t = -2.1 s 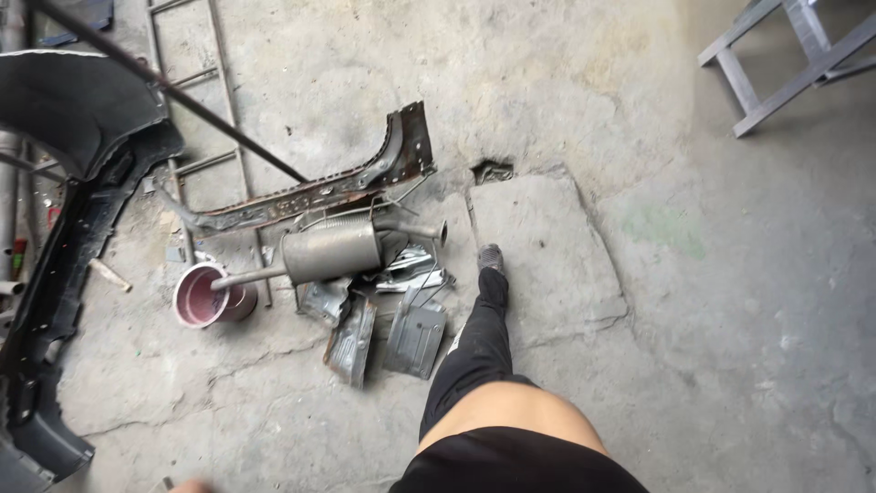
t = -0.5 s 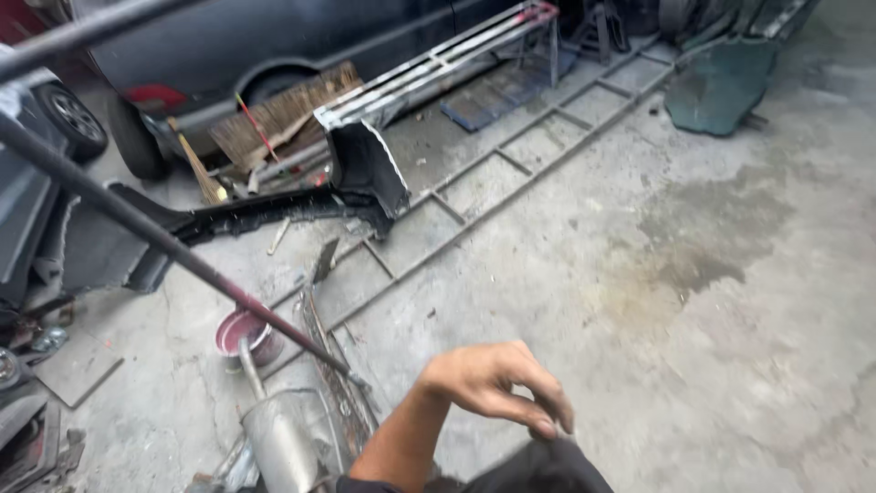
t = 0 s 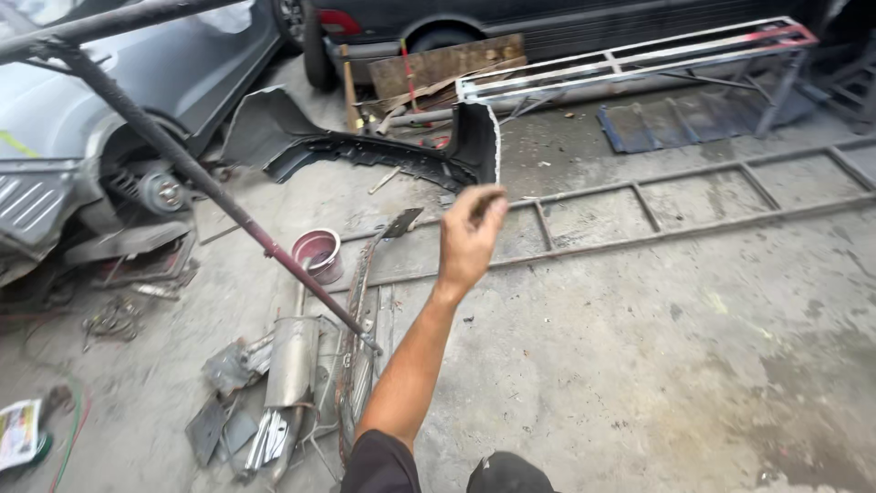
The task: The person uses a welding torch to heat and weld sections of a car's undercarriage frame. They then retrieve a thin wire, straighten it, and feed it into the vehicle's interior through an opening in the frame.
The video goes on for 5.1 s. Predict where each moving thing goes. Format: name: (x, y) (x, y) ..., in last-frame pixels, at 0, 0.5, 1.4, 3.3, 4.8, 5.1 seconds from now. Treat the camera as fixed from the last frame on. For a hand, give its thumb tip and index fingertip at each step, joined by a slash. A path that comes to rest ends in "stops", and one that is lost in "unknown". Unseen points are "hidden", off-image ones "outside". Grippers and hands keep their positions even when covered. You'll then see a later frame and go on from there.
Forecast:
left hand: (502, 208)/(502, 195) (446, 4)/outside outside unknown
right hand: (734, 441)/(729, 440) (642, 196)/(625, 188) outside outside outside outside

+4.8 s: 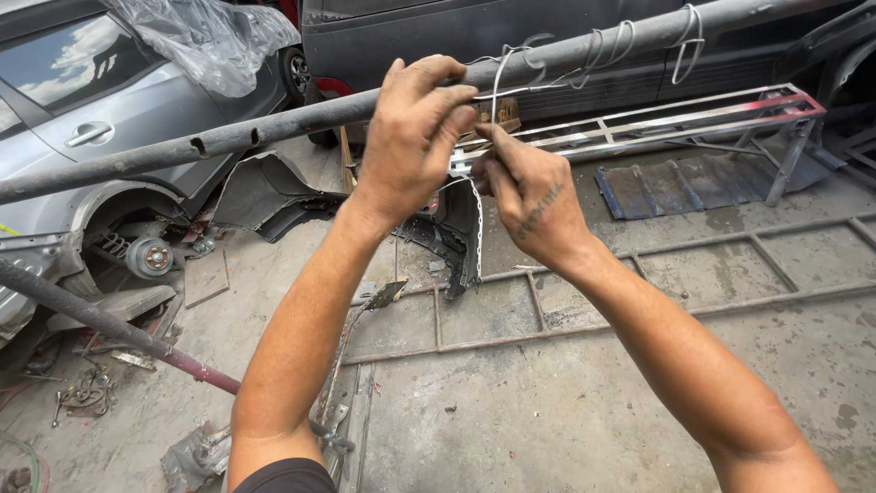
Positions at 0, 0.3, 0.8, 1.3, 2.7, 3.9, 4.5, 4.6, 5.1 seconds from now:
long thin wire: (494, 110) (514, 74) (553, 97) (572, 109) (554, 132) (578, 138) (571, 146) (576, 147) (586, 136)
shorter bent white wire: (568, 78) (568, 78) (519, 68) (516, 8) hidden (558, 115) (532, 99) (521, 103) (456, 113)
left hand: (473, 115)/(475, 95) (518, 151)/(488, 118) (501, 123)/(495, 113) (488, 25)/(469, 29) unknown
right hand: (491, 160)/(476, 132) (540, 82)/(547, 59) (561, 120)/(562, 120) (566, 156)/(562, 136) (535, 154)/(533, 143) (593, 147)/(595, 111) (539, 154)/(528, 152) (554, 160)/(544, 158) (561, 157)/(550, 144)

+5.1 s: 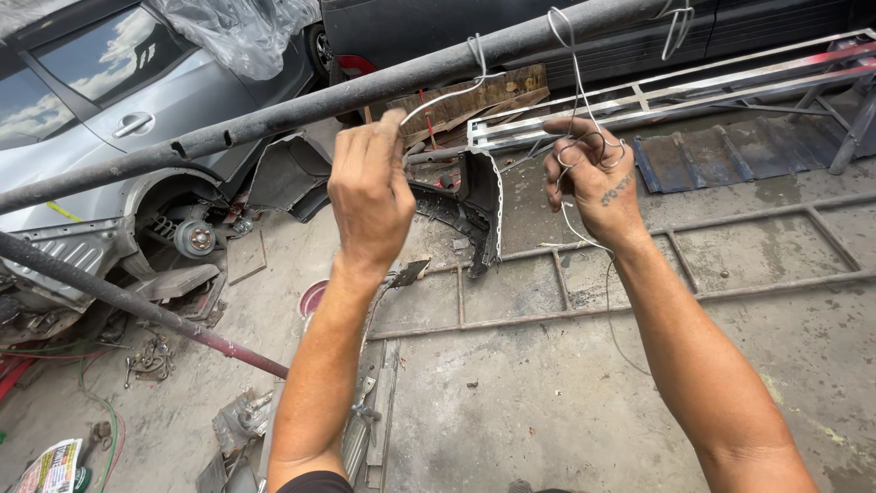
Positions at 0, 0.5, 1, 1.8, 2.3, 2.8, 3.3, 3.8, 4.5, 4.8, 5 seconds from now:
long thin wire: (586, 116) (578, 108) (578, 132) (609, 182) (626, 196) (584, 180) (539, 177) (567, 201) (534, 215) (528, 215) (535, 229)
shorter bent white wire: (435, 100) (403, 82) (403, 82) hidden hidden hidden hidden hidden hidden hidden hidden
left hand: (390, 148)/(398, 122) (514, 215)/(526, 193) (591, 126)/(619, 130) (531, 172)/(546, 174) (555, 203)/(561, 192) (543, 217)/(549, 198) (534, 235)/(527, 210) (573, 234)/(582, 220) (516, 264)/(541, 255) (542, 269)/(539, 252) (542, 264)/(533, 249)
right hand: (559, 141)/(548, 126) (558, 224)/(557, 194) (582, 262)/(569, 230) (635, 256)/(628, 238) (657, 257)/(646, 245) (594, 225)/(585, 190) (523, 163)/(549, 183) (551, 166)/(577, 181) (558, 190)/(549, 186) (547, 187)/(545, 185) (557, 213)/(540, 201)

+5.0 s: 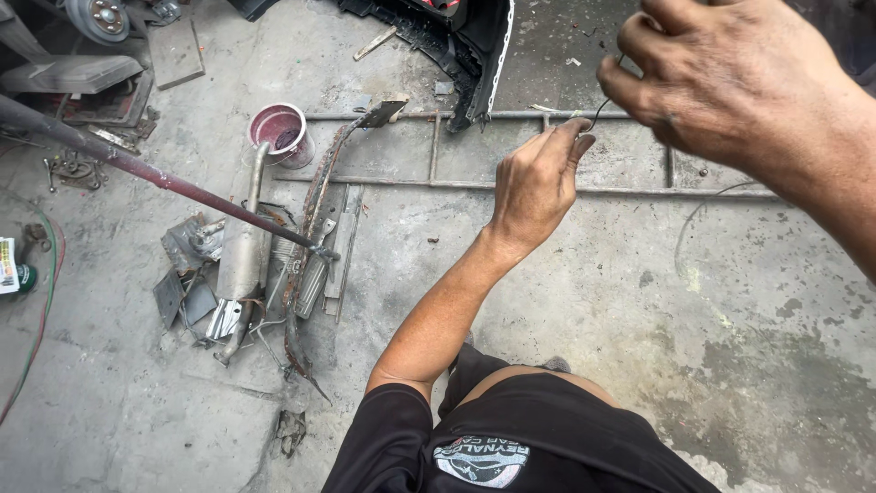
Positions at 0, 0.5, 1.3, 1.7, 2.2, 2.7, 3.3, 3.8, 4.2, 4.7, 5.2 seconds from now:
long thin wire: (609, 96) (588, 137) (616, 80) (635, 72) (561, 97) (588, 123) (668, 142) (639, 59) (637, 63) (628, 66) (635, 61)
left hand: (595, 144)/(590, 122) (575, 126)/(569, 139) (583, 147)/(595, 157) (614, 167)/(637, 178) (591, 180)/(602, 172) (619, 164)/(623, 187) (699, 247)/(685, 244) (709, 190)/(710, 178) (705, 205)/(723, 183) (693, 197)/(690, 184) (714, 179)/(693, 173)
right hand: (656, 81)/(639, 56) (631, 135)/(635, 119) (671, 41)/outside (647, 29)/(619, 28) (631, 110)/(623, 66) (631, 154)/(630, 92) (669, 194)/(649, 169) (681, 178)/(693, 163) (674, 197)/(673, 176) (714, 193)/(700, 158) (729, 187)/(726, 187)

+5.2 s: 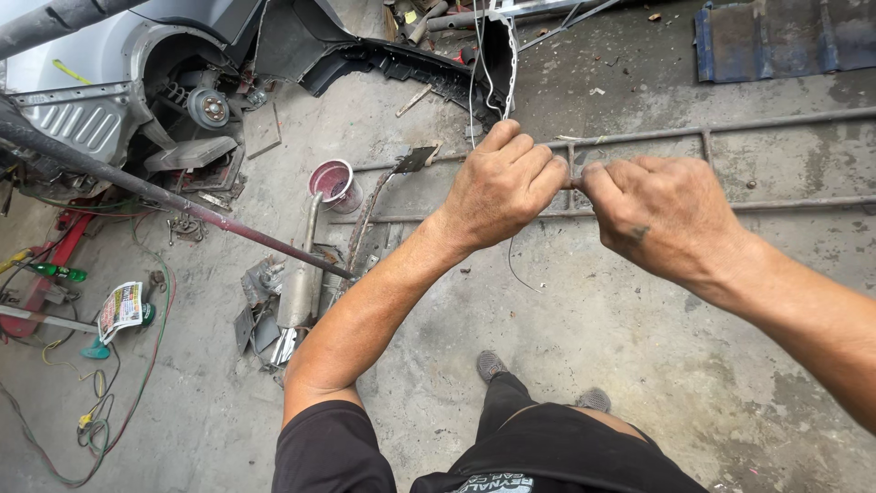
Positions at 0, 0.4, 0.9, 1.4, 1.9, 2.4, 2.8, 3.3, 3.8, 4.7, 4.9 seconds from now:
long thin wire: (482, 96) (502, 96) (512, 90) (508, 21) (536, 64) (556, 71) (588, 6) outside outside outside outside
left hand: (567, 178)/(547, 175) (573, 171)/(581, 154) (511, 98)/(527, 76) (462, 46)/(481, 46) (507, 68)/(533, 45) (534, 59)/(557, 53) (586, 62)/(609, 61) (574, 56)/(587, 45) (507, 67)/(533, 82) outside outside
right hand: (592, 184)/(594, 184) (598, 191)/(591, 174) (556, 201)/(553, 189) (572, 200)/(558, 188) (606, 223)/(601, 197) (547, 239)/(544, 225) (568, 119)/(599, 142) outside outside outside outside

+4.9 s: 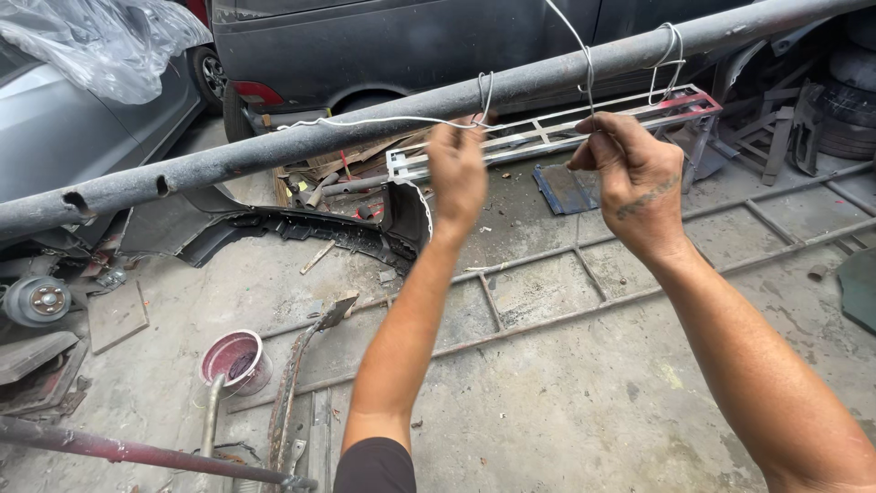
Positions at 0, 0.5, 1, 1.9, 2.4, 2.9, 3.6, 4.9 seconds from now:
long thin wire: (591, 110) (605, 76) (592, 112) (552, 167) (569, 221) (654, 246) (707, 395) outside
left hand: (483, 100)/(494, 92) (601, 112)/(616, 105) (588, 143)/(603, 138) (525, 277)/(532, 278) (529, 311)/(534, 305) (529, 349)/(535, 344) (582, 466)/(588, 468) outside
right hand: (598, 135)/(582, 129) (609, 27)/(596, 21) (690, 202)/(679, 192) unknown

